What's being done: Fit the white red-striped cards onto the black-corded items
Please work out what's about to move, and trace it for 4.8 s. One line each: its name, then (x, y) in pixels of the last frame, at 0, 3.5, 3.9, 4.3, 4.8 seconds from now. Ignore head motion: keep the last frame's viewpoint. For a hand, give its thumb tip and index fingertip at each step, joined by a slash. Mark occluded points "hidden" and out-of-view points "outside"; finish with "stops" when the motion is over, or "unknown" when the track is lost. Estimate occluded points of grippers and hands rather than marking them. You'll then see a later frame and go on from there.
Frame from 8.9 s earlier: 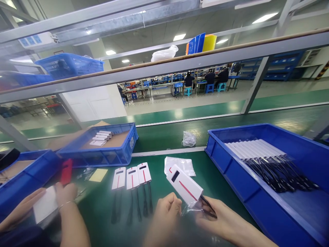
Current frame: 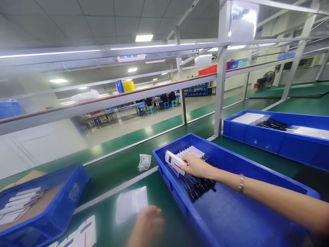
white red-striped card with black cord: (88, 232) hidden hidden hidden (152, 180)
clear plastic bag: hidden (130, 201) (131, 202) (114, 198) outside
left hand: (143, 210)/(159, 207) (131, 187)/(132, 191) (128, 192)/(130, 194) (105, 189)/(107, 191) (92, 229)/(94, 237)

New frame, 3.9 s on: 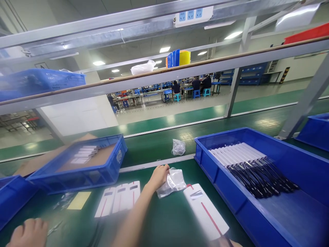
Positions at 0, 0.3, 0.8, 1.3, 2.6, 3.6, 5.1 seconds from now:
white red-striped card with black cord: hidden hidden (183, 169) (181, 178) (183, 180) (178, 181) (178, 182)
clear plastic bag: (171, 180) (161, 172) (158, 219) (168, 223) (169, 205) (175, 208) (184, 233)
left hand: (168, 171)/(169, 174) (152, 162)/(153, 164) (153, 193)/(153, 199) (161, 199)/(160, 210) (168, 212)/(168, 218) (180, 220)/(180, 230) (181, 224)/(172, 229)

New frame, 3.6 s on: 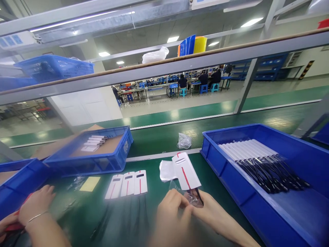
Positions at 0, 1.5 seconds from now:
clear plastic bag: (184, 196) (193, 217)
left hand: (189, 206)/(189, 215) (190, 210)/(180, 213)

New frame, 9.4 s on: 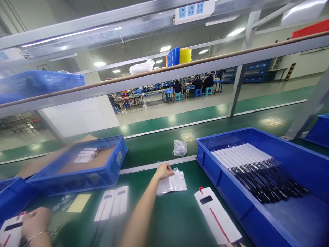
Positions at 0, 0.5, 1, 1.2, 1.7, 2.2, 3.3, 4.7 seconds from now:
white red-striped card with black cord: hidden hidden (211, 191) (193, 182) (178, 189) (178, 188) (173, 195) (169, 196)
clear plastic bag: (172, 182) (172, 182) (168, 193) (163, 219) (170, 234) (170, 222) (176, 226) (179, 240)
left hand: (174, 171)/(172, 171) (173, 171)/(173, 172) (162, 180)/(161, 185) (163, 201)/(162, 209) (164, 212)/(163, 220) (137, 208)/(137, 207) (115, 228)/(124, 217) (179, 242)/(176, 244)

